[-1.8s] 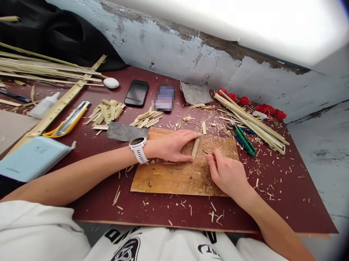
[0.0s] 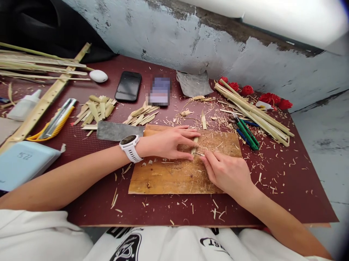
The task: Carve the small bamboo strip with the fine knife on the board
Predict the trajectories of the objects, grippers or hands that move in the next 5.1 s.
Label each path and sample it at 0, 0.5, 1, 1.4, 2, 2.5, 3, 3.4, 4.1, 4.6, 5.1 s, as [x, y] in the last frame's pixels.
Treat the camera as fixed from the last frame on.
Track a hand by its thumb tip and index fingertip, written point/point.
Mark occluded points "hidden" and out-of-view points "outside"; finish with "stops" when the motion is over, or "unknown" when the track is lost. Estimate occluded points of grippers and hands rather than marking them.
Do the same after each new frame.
fine wooden-handled carving knife: [202, 156] [199, 154] [200, 157] [201, 155] [198, 155] [199, 156] [199, 156] [200, 157] [207, 153] [222, 146] [230, 139]
left hand: [193, 160]/[201, 149] [193, 161]/[201, 149] [193, 160]/[201, 150] [192, 160]/[202, 150] [193, 160]/[201, 149] [192, 160]/[202, 150] [193, 159]/[200, 149] [192, 159]/[200, 148] [192, 160]/[201, 146] [192, 159]/[203, 139] [193, 150]/[188, 145]
right hand: [204, 158]/[208, 156] [204, 155]/[211, 161] [202, 160]/[211, 166] [204, 156]/[213, 163] [201, 158]/[210, 164] [200, 159]/[209, 167] [199, 160]/[209, 168] [200, 161]/[210, 169] [207, 155]/[217, 165] [222, 149]/[227, 157] [228, 150]/[222, 145]

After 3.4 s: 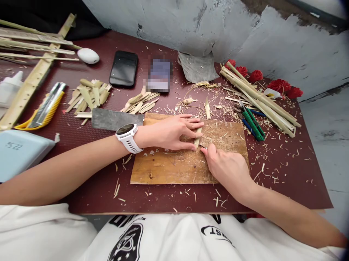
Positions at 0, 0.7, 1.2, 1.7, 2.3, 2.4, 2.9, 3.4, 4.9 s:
small flat bamboo strip: [197, 138] [198, 138] [197, 136] [197, 137] [195, 134] [193, 136] [193, 137] [193, 137] [193, 154]
fine wooden-handled carving knife: [204, 147] [212, 144] [228, 136] [238, 128] [260, 145] [252, 142] [271, 161] [271, 163] [264, 164]
left hand: [196, 150]/[204, 139] [196, 150]/[205, 136] [196, 149]/[208, 128] [197, 140]/[191, 135] [197, 136]/[195, 136] [197, 135]/[196, 135] [194, 132]/[195, 133] [194, 131]/[195, 133] [196, 154]/[200, 144]
right hand: [204, 151]/[214, 160] [212, 146]/[222, 156] [228, 140]/[233, 147] [235, 141]/[229, 136] [276, 139]/[244, 133] [281, 137]/[236, 134] [341, 161]/[270, 165] [321, 151]/[276, 167] [267, 163]/[262, 172]

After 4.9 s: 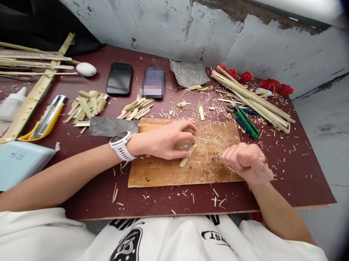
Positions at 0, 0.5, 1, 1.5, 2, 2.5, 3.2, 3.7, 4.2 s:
small flat bamboo strip: [188, 155] [190, 152] [191, 145] [192, 142] [192, 142] [192, 143] [192, 144] [195, 145] [197, 144]
left hand: [190, 155]/[194, 145] [194, 150]/[194, 143] [194, 141]/[192, 135] [193, 138]/[193, 129] [193, 137]/[192, 128] [193, 139]/[192, 130] stops
right hand: [253, 157]/[253, 168] [253, 145]/[252, 160] [252, 144]/[251, 158] [264, 154]/[254, 163] [258, 159]/[253, 165] [257, 162]/[252, 168] [262, 143]/[249, 164] [265, 144]/[248, 166] [277, 155]/[250, 169]

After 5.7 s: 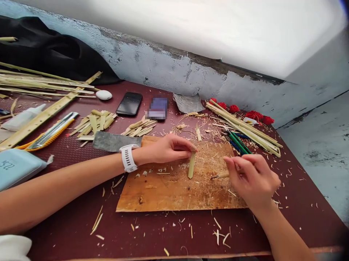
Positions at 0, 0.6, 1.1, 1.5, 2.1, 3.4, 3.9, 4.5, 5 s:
small flat bamboo strip: [191, 165] [190, 166] [189, 164] [188, 165] [188, 165] [189, 157] [192, 154] [192, 153] [190, 159]
fine wooden-handled carving knife: [225, 175] [227, 178] [214, 163] [199, 157] [197, 157] [205, 155] stops
left hand: [192, 156]/[197, 153] [193, 156]/[195, 158] [195, 170]/[195, 155] [194, 171]/[194, 155] [194, 170]/[192, 156] [190, 160]/[187, 158] [190, 154]/[189, 155] [190, 153]/[187, 154] [182, 153]/[189, 158]
right hand: [224, 161]/[232, 161] [237, 180]/[230, 174] [220, 168]/[214, 157] [207, 161]/[197, 153] [208, 161]/[197, 154] [208, 160]/[204, 150] stops

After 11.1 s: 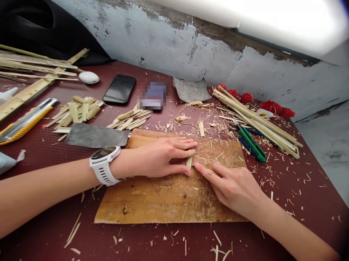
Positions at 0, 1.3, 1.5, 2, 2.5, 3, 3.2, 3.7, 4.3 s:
small flat bamboo strip: [189, 160] [189, 160] [191, 157] [186, 161] [186, 170] stops
fine wooden-handled carving knife: [210, 170] [204, 158] [205, 156] [204, 155] [200, 162] [197, 162] [196, 161] [200, 162] [198, 159]
left hand: [191, 176]/[200, 158] [184, 164]/[199, 157] [186, 156]/[195, 158] [190, 158]/[197, 154] [190, 171]/[194, 158] [192, 172]/[192, 159] [192, 172]/[192, 159] [191, 171]/[193, 160] [191, 172]/[196, 161]
right hand: [214, 177]/[196, 165] [214, 170]/[202, 154] [214, 168]/[203, 152] [214, 168]/[204, 151] [209, 173]/[198, 158] [208, 172]/[196, 157] [208, 173]/[195, 158] [215, 172]/[195, 158] [214, 171]/[198, 158]

